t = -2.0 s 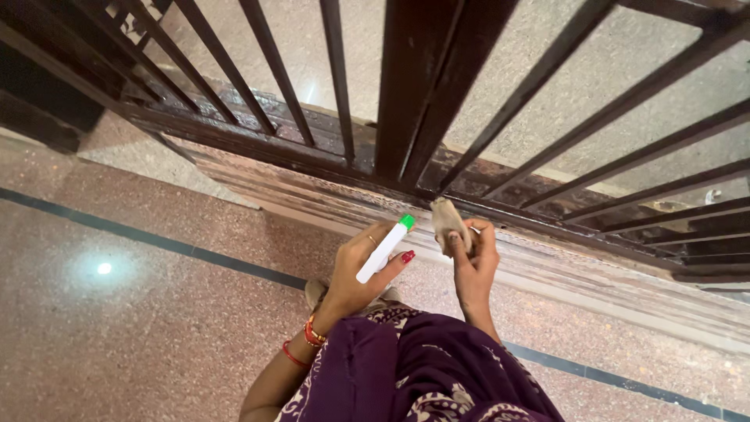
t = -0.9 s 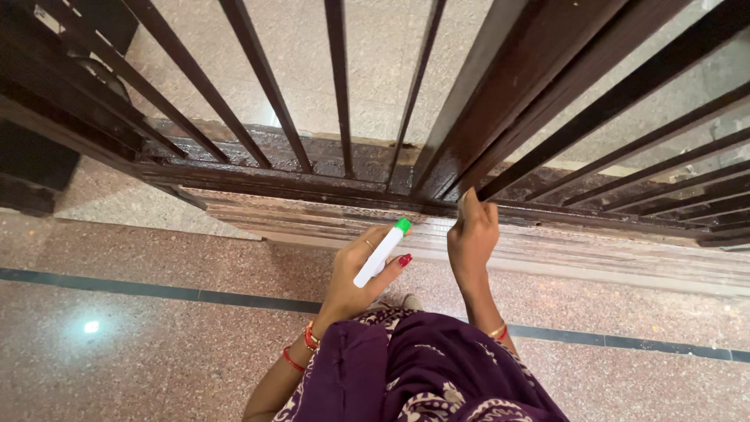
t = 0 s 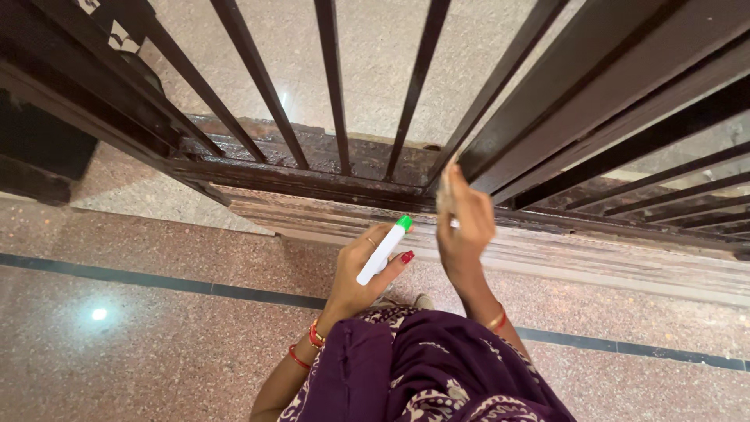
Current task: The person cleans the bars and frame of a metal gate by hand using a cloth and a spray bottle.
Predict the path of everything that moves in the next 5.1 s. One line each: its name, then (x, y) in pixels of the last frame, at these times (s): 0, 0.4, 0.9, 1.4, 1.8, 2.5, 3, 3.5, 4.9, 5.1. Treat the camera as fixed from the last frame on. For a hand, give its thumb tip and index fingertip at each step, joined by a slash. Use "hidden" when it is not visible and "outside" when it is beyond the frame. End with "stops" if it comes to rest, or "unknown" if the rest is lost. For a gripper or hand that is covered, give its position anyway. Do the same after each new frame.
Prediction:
white spray bottle with green nozzle: (384, 252) (373, 245) (361, 239) (356, 241) (357, 244) (356, 244) (353, 242) (380, 247) (387, 255) (386, 256)
small beige cloth: (445, 195) (442, 205) (428, 171) (430, 172) (428, 173) (509, 204) (473, 156) (477, 125) (447, 109) (433, 129)
left hand: (409, 257)/(406, 225) (398, 249)/(396, 217) (387, 246)/(387, 214) (383, 248)/(383, 216) (382, 252)/(384, 221) (380, 253)/(385, 224) (376, 248)/(380, 217) (407, 248)/(405, 220) (412, 253)/(408, 223) (411, 255)/(409, 223)
right hand: (446, 194)/(457, 171) (447, 220)/(446, 199) (422, 196)/(420, 170) (432, 214)/(423, 174) (429, 214)/(422, 171) (506, 232)/(517, 201) (462, 184)/(492, 145) (473, 115)/(498, 107) (442, 108)/(477, 76) (428, 129)/(455, 103)

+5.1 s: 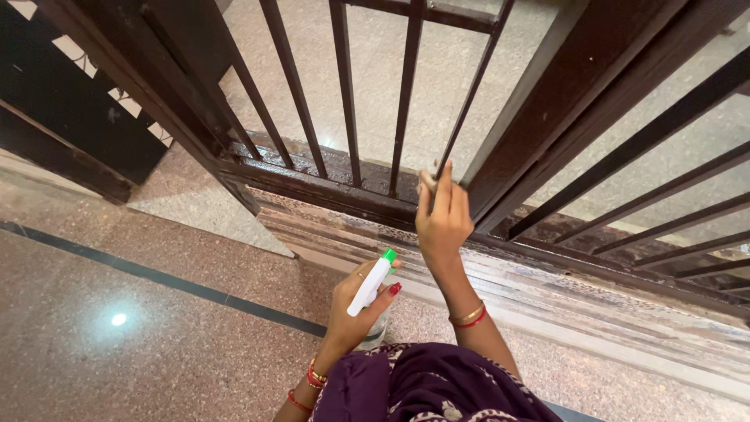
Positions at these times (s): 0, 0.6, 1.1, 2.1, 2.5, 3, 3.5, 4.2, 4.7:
white spray bottle with green nozzle: (371, 288) (365, 285) (357, 279) (349, 279) (349, 280) (350, 279) (349, 279) (350, 282) (351, 285)
small beige cloth: (430, 179) (419, 207) (426, 230) (473, 203) (463, 130) (422, 201) (422, 222) (408, 218) (413, 205)
left hand: (395, 291)/(397, 261) (387, 292)/(392, 261) (379, 287)/(385, 258) (370, 288)/(379, 258) (370, 289)/(378, 261) (373, 287)/(380, 259) (372, 288)/(379, 261) stops
right hand: (426, 179)/(450, 160) (425, 212)/(436, 190) (433, 243)/(431, 223) (469, 207)/(488, 191) (458, 137)/(482, 114) (419, 203)/(423, 192) (429, 233)/(437, 215) (401, 235)/(405, 205) (410, 224)/(407, 196)

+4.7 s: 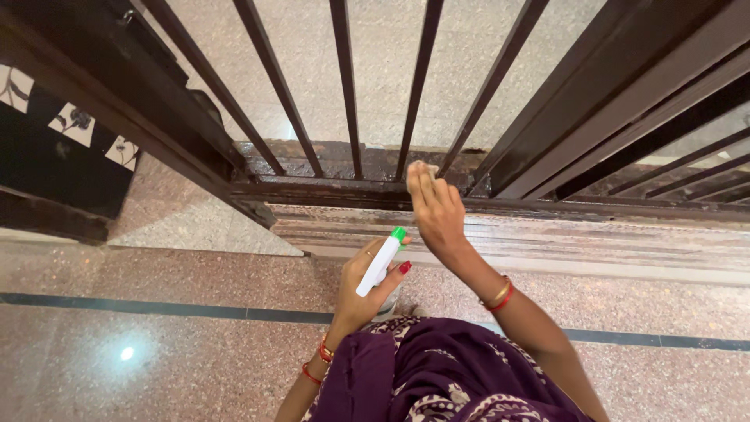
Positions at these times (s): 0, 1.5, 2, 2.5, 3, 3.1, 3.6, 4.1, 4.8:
white spray bottle with green nozzle: (381, 266) (376, 259) (367, 255) (353, 249) (346, 248) (344, 246) (336, 246) (339, 246) (347, 244)
small beige cloth: (422, 171) (460, 27) (443, 63) (403, 169) (421, 199) (427, 205) (381, 187) (386, 178) (410, 187)
left hand: (405, 268)/(406, 240) (402, 262)/(403, 232) (393, 258)/(394, 227) (378, 251)/(376, 222) (372, 249)/(373, 221) (370, 249)/(371, 220) (363, 250)/(364, 222) (365, 253)/(367, 223) (370, 253)/(376, 223)
right hand: (422, 191)/(415, 163) (462, 25)/outside (431, 62)/(453, 64) (398, 175)/(410, 166) (427, 206)/(432, 190) (431, 212)/(438, 194) (394, 196)/(390, 174) (401, 204)/(389, 173) (416, 215)/(417, 186)

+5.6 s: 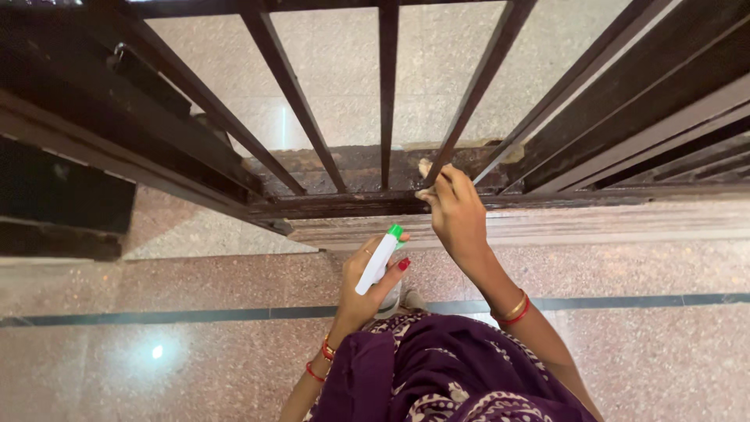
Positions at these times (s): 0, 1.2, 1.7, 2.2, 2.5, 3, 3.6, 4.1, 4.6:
white spray bottle with green nozzle: (379, 264) (381, 276) (372, 279) (367, 279) (366, 277) (362, 275) stops
small beige cloth: (425, 175) (436, 207) (500, 108) (457, 103) (426, 173) (412, 189) (389, 192) (411, 191) (417, 186)
left hand: (402, 268)/(404, 234) (407, 276)/(402, 246) (400, 280)/(395, 248) (396, 279)/(391, 247) (394, 276)/(389, 246) (390, 275)/(386, 244) stops
right hand: (424, 194)/(428, 168) (437, 216)/(437, 201) (491, 129)/(517, 95) (451, 115)/(456, 94) (421, 176)/(424, 167) (419, 186)/(423, 175) (400, 209)/(393, 191) (412, 214)/(399, 186) (410, 200)/(407, 173)

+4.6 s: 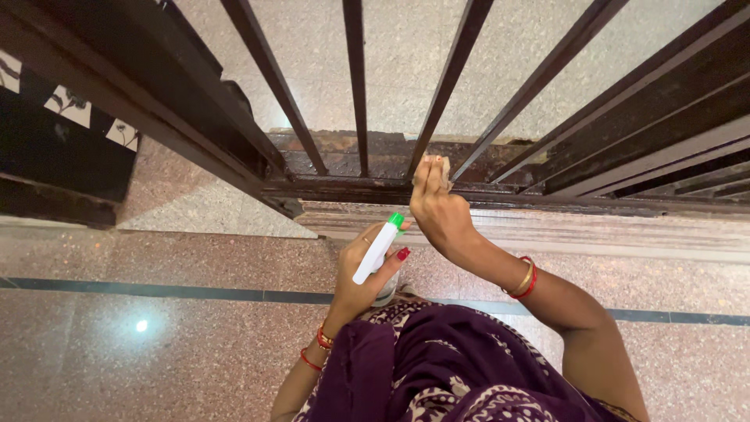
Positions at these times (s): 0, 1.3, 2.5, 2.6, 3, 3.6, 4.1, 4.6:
white spray bottle with green nozzle: (379, 252) (383, 248) (379, 250) (381, 251) (383, 254) (382, 259) (374, 261) (337, 263)
small beige cloth: (439, 172) (472, 195) (442, 192) (460, 191) (467, 185) (489, 192) (379, 182) (306, 185)
left hand: (404, 255)/(404, 224) (409, 252)/(410, 220) (405, 254)/(404, 221) (408, 255)/(409, 222) (411, 259)/(411, 226) (410, 261)/(409, 231) (398, 266)/(398, 230) (364, 256)/(355, 228)
right hand: (430, 186)/(431, 158) (475, 196)/(471, 186) (466, 205)/(448, 183) (481, 203)/(466, 182) (485, 203)/(474, 180) (463, 188)/(463, 174) (380, 197)/(379, 169) (329, 204)/(306, 178)

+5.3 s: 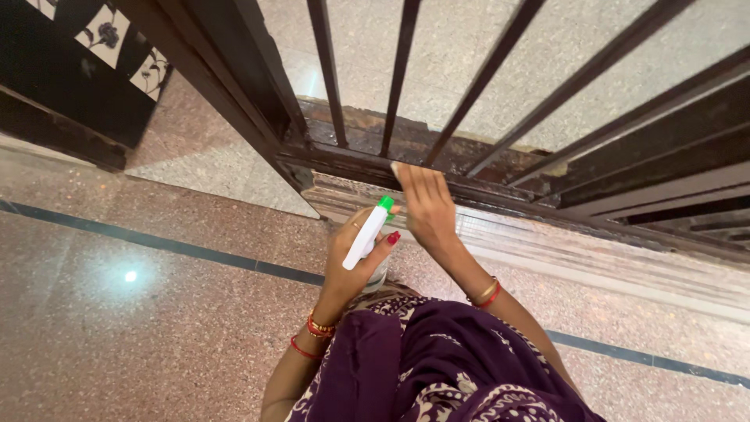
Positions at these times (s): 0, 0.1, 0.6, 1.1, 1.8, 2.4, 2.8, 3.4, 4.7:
white spray bottle with green nozzle: (368, 237) (373, 237) (384, 240) (387, 240) (382, 240) (371, 239) (379, 239) (390, 242) (392, 246)
small beige cloth: (396, 170) (413, 169) (478, 178) (473, 180) (371, 170) (366, 174) (447, 189) (541, 198) (502, 161)
left hand: (396, 238)/(393, 207) (399, 241)/(398, 209) (411, 245)/(410, 216) (415, 245)/(415, 215) (410, 244)/(410, 213) (400, 240)/(399, 209) (407, 241)/(407, 210) (416, 247)/(419, 217) (417, 250)/(422, 220)
right hand: (405, 195)/(402, 162) (426, 192)/(418, 162) (469, 204)/(486, 172) (483, 191)/(476, 173) (379, 190)/(376, 162) (377, 194)/(370, 166) (464, 202)/(452, 178) (547, 208)/(547, 191) (500, 156)/(510, 150)

